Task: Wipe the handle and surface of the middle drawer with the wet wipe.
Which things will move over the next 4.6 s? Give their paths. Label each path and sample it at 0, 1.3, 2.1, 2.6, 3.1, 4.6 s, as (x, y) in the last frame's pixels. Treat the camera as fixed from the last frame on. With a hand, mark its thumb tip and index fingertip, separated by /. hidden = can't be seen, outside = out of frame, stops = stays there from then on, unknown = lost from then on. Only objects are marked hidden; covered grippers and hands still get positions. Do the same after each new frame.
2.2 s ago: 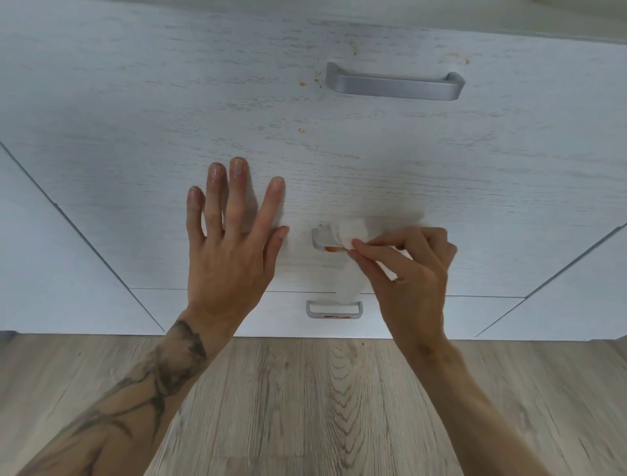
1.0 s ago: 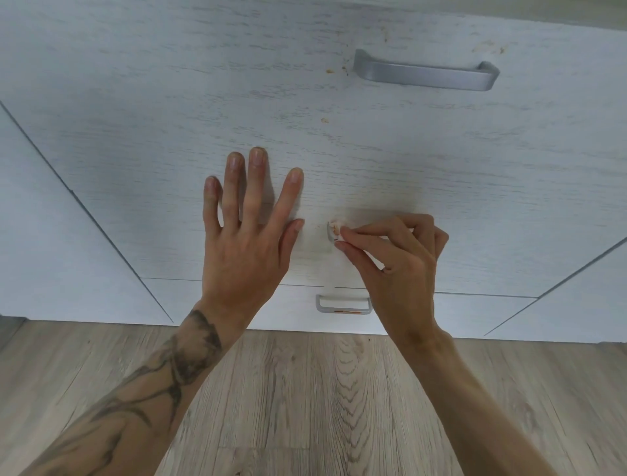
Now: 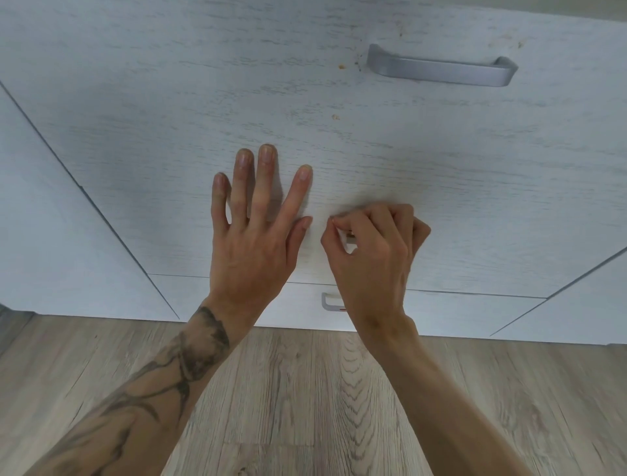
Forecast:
white wet wipe: (338, 225) (346, 228) (400, 239) (406, 239) (328, 223) (372, 313)
left hand: (301, 213)/(289, 166) (298, 213)/(287, 166) (299, 213)/(287, 166) (299, 213)/(288, 166) (301, 214)/(289, 165) (294, 279)/(282, 238)
right hand: (342, 219)/(344, 235) (345, 234)/(351, 238) (406, 248)/(418, 232) (413, 253)/(414, 245) (336, 230)/(337, 229) (378, 320)/(380, 310)

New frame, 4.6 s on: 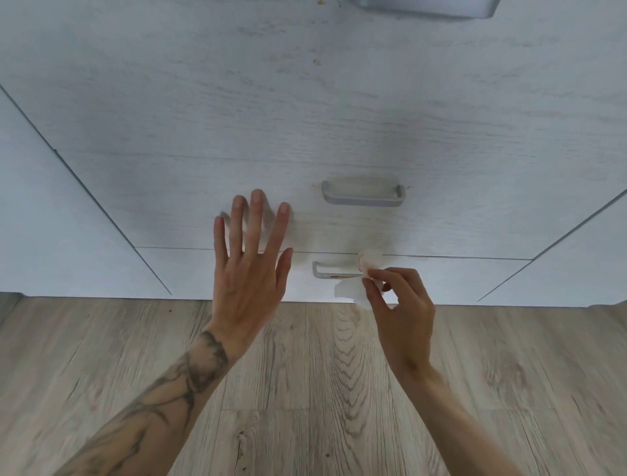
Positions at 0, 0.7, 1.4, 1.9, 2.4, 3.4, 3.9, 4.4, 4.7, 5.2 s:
white wet wipe: (362, 277) (338, 273) (319, 275) (328, 272) (311, 270) (315, 263) (318, 266) (314, 261) (346, 265) (358, 277)
right hand: (368, 283)/(370, 273) (349, 281)/(347, 269) (326, 276)/(327, 273) (336, 277)/(337, 271) (322, 274)/(322, 273) (321, 272)/(321, 277) (322, 278)/(321, 282) (319, 269)/(318, 273) (347, 278)/(347, 276) (365, 277)/(372, 264)

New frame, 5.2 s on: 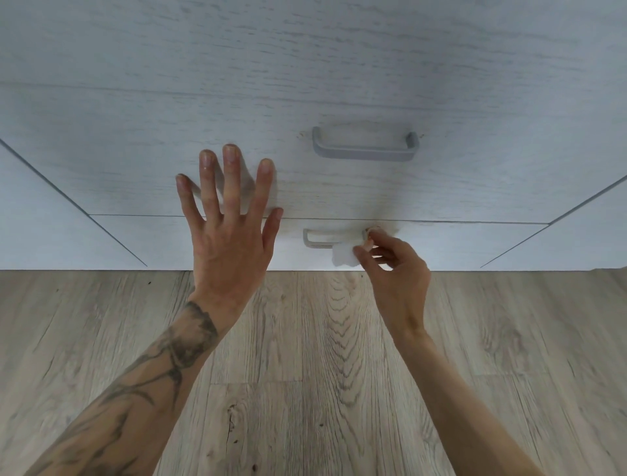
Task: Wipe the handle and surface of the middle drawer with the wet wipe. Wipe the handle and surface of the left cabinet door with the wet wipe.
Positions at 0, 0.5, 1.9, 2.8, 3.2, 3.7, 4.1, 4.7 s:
white wet wipe: (355, 246) (364, 243) (314, 235) (299, 230) (352, 244) (312, 208) outside hidden
left hand: (274, 207)/(250, 161) (274, 207)/(250, 161) (274, 206)/(250, 160) (273, 206)/(247, 161) (271, 207)/(249, 159) (225, 204)/(193, 131) outside unknown
right hand: (363, 246)/(371, 231) (366, 251)/(369, 243) (316, 244)/(321, 245) (300, 236)/(304, 240) (360, 248)/(363, 244) (320, 216)/(322, 212) outside unknown

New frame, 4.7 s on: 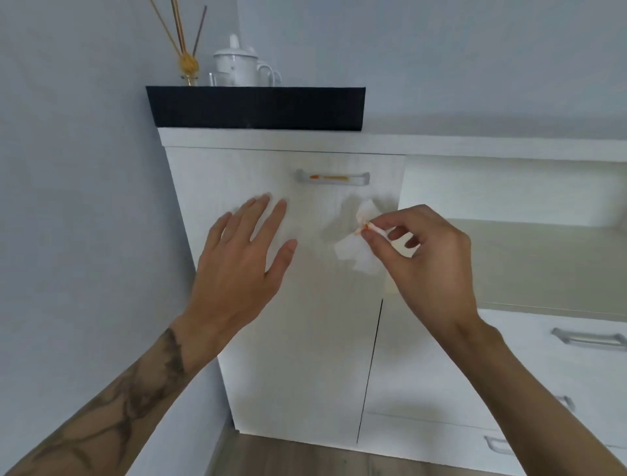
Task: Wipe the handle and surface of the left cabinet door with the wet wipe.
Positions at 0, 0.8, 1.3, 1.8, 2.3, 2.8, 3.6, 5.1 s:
white wet wipe: (361, 237) (350, 178) (349, 176) (327, 178) (329, 177) (302, 178) (294, 170) (294, 178)
left hand: (289, 239)/(276, 199) (272, 187)/(259, 147) (272, 189)/(258, 149) stops
right hand: (370, 233)/(374, 232) (359, 188)/(360, 170) (358, 183)/(357, 170) (334, 179)/(332, 168) (333, 178)/(331, 169) (308, 178)/(306, 168) (299, 170)/(305, 173) (302, 172)/(307, 172)

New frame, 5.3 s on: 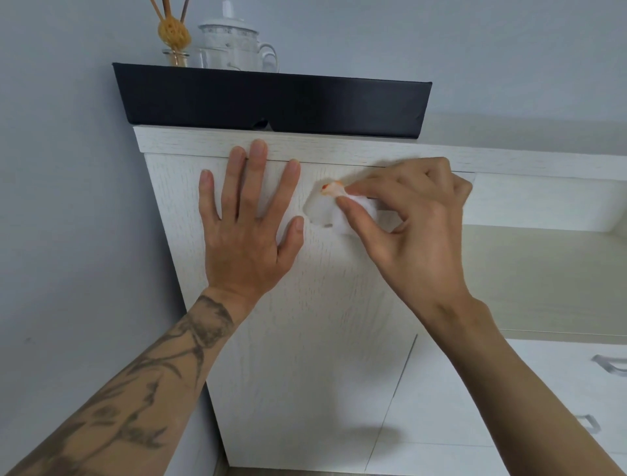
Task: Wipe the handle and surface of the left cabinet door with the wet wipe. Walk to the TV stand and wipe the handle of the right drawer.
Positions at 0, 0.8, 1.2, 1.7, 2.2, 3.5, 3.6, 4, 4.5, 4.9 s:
white wet wipe: (331, 201) (416, 208) (418, 206) (417, 209) (415, 208) (433, 204) (427, 203) (387, 102) hidden hidden
left hand: (292, 210)/(279, 159) (292, 209)/(279, 158) (291, 210)/(278, 158) (290, 210)/(277, 158) (290, 210)/(276, 159) (289, 210)/(275, 159) (290, 210)/(278, 158) (288, 183)/(273, 132) unknown
right hand: (345, 196)/(346, 192) (436, 197)/(433, 197) (429, 208)/(432, 198) (437, 213)/(433, 210) (433, 217)/(432, 211) (446, 206)/(446, 207) (437, 205)/(437, 205) (400, 94)/(400, 88) unknown

